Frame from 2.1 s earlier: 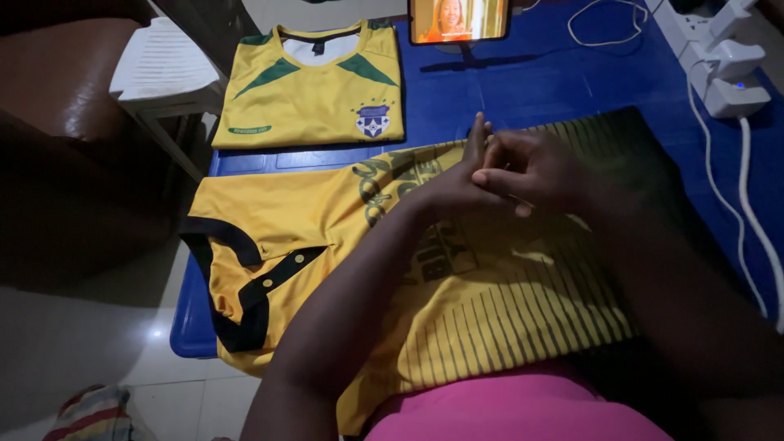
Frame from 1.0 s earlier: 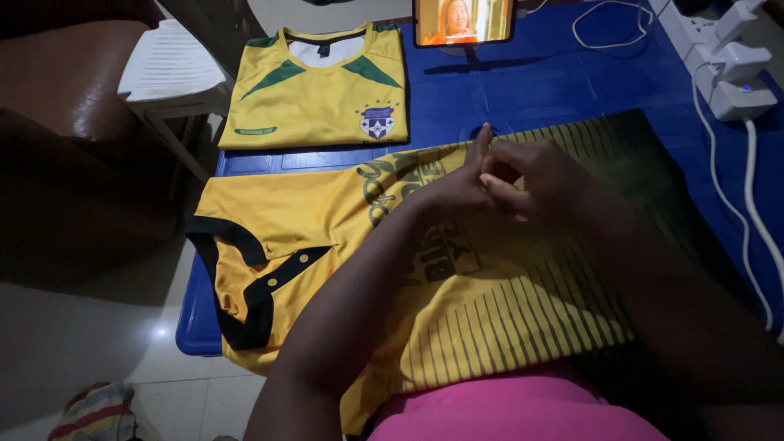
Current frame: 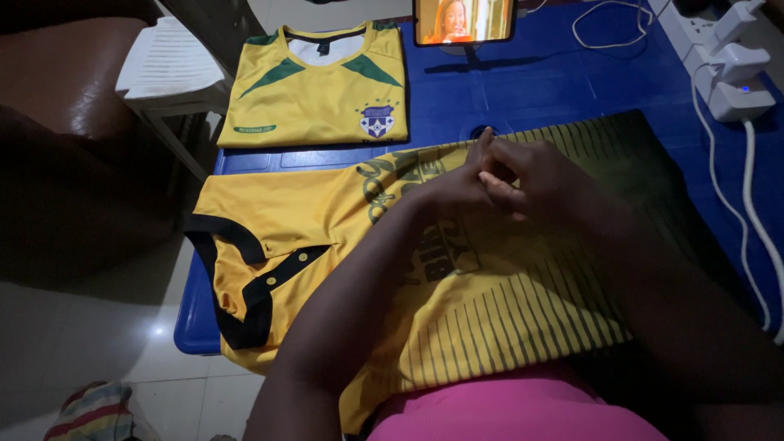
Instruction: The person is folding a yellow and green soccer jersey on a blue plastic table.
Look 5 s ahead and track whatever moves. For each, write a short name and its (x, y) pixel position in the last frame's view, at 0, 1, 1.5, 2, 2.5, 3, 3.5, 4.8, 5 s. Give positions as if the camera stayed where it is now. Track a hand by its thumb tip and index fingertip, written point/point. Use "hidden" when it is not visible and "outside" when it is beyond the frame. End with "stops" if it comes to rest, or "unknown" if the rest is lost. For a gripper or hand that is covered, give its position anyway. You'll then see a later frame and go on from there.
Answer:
left hand: (512, 209)/(503, 128) (506, 203)/(486, 127) (509, 207)/(503, 135) (520, 213)/(501, 123) (512, 207)/(519, 136) (509, 209)/(522, 169) (514, 201)/(505, 133) (515, 203)/(483, 116) (514, 204)/(488, 120)
right hand: (485, 185)/(488, 164) (485, 187)/(491, 175) (482, 179)/(485, 164) (515, 148)/(504, 147) (485, 185)/(492, 178) (484, 183)/(492, 173) (486, 181)/(485, 176) (492, 171)/(484, 177) (490, 178)/(484, 187)

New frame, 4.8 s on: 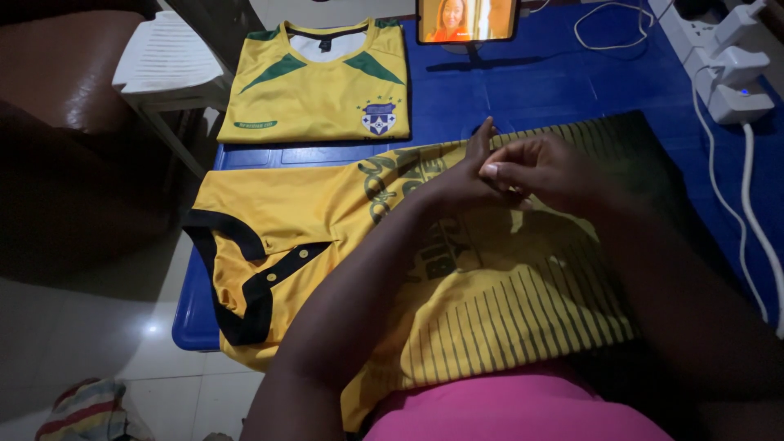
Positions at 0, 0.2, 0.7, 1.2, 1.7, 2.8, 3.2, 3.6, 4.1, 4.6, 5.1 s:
left hand: (516, 203)/(484, 116) (513, 204)/(489, 120) (518, 204)/(491, 118) (513, 201)/(486, 117) (509, 196)/(520, 170) (508, 174)/(512, 146) (508, 165)/(495, 119) (510, 171)/(504, 126) (511, 161)/(486, 111) (510, 167)/(490, 114) (512, 174)/(492, 115)
right hand: (493, 171)/(485, 177) (490, 178)/(485, 187) (490, 178)/(485, 187) (493, 172)/(486, 177) (483, 179)/(478, 159) (491, 174)/(478, 149) stops

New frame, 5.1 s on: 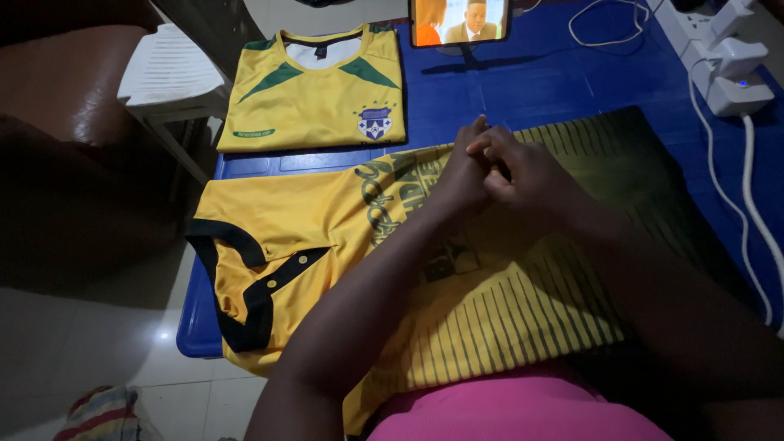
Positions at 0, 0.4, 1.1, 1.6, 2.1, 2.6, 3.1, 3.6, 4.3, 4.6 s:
left hand: (508, 174)/(486, 115) (510, 172)/(482, 111) (501, 164)/(493, 122) (496, 162)/(466, 108) (493, 163)/(464, 111) (495, 160)/(464, 106) (496, 155)/(464, 107) (495, 163)/(466, 110) (529, 183)/(473, 88) (518, 182)/(468, 90)
right hand: (489, 178)/(477, 148) (482, 168)/(474, 147) (489, 176)/(472, 147) (490, 176)/(478, 143) (485, 172)/(471, 144) (482, 174)/(478, 144) (494, 170)/(480, 144) (485, 173)/(478, 144) (524, 119)/(515, 129) (488, 159)/(490, 167)

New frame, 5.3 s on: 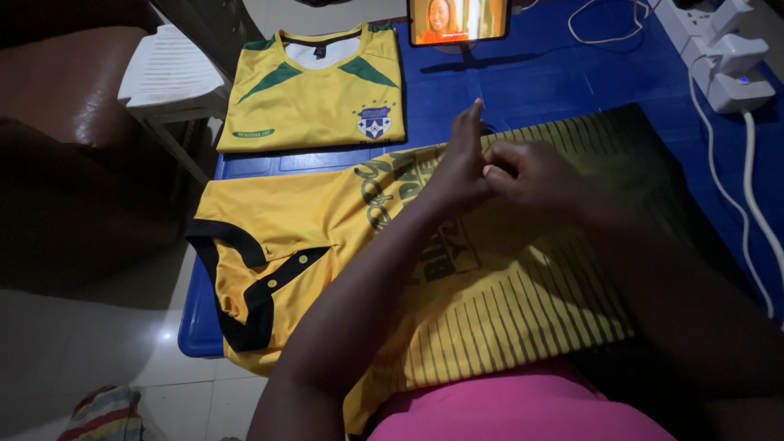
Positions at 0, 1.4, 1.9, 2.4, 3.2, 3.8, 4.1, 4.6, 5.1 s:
left hand: (506, 176)/(477, 95) (490, 182)/(457, 137) (453, 148)/(447, 133) (408, 158)/(397, 148) (384, 174)/(361, 172) (373, 176)/(360, 174) (369, 175)/(361, 163) (358, 168)/(351, 168) (319, 181)/(299, 181)
right hand: (487, 174)/(485, 175) (492, 156)/(512, 117) (475, 171)/(476, 124) (446, 215)/(443, 175) (462, 184)/(469, 144) (474, 182)/(484, 141) (488, 179)/(501, 137) (453, 182)/(466, 135) (369, 228)/(368, 182)

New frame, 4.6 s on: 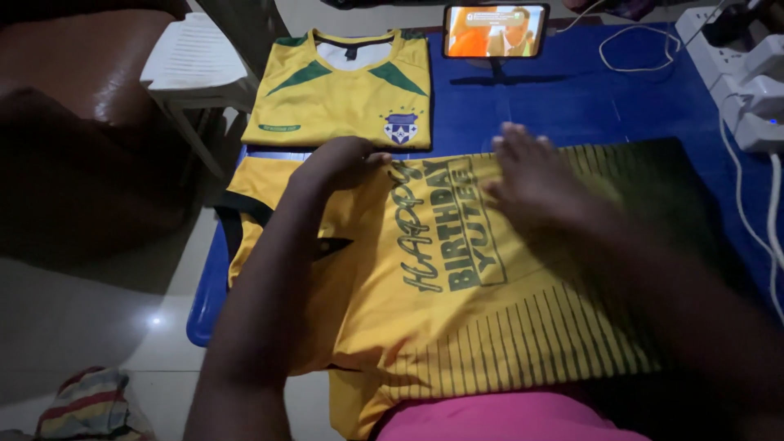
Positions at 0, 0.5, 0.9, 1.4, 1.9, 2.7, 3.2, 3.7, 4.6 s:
yellow polo jersey with black collar and birthday print: (488, 266) (486, 267) (489, 267) (490, 267) (480, 263) (493, 268) (513, 77) (519, 173) (512, 217)
left hand: (388, 157)/(380, 157) (348, 166)/(327, 164) (318, 165)/(296, 165) (282, 178)/(269, 166) (288, 156)/(279, 142) (373, 197)/(355, 174) (379, 57)/(358, 34) (344, 232)/(330, 189) (345, 164)/(337, 186)
right hand: (485, 181)/(502, 136) (395, 218)/(398, 171) (398, 213)/(401, 170) (412, 201)/(408, 174) (522, 163)/(513, 158) (584, 179)/(584, 167) (749, 54)/(762, 64) unknown

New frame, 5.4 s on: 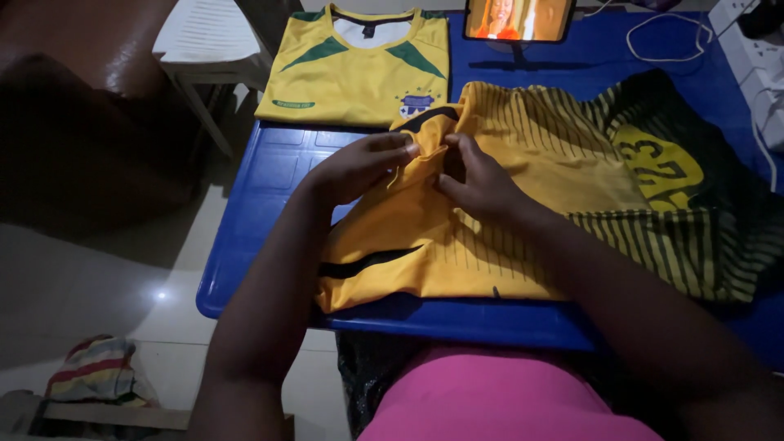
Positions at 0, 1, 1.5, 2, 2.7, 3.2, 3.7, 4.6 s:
left hand: (411, 148)/(414, 156) (362, 124)/(364, 132) (366, 162)/(369, 158) (359, 140)/(354, 152) (375, 164)/(387, 147) (363, 162)/(379, 147) (353, 153)/(375, 140) (357, 170)/(360, 174)
right hand: (435, 179)/(441, 143) (448, 159)/(445, 160) (451, 161)/(450, 150) (439, 186)/(439, 168) (398, 119)/(379, 95) (455, 117)/(454, 106) (484, 91)/(488, 85) (428, 146)/(439, 115)

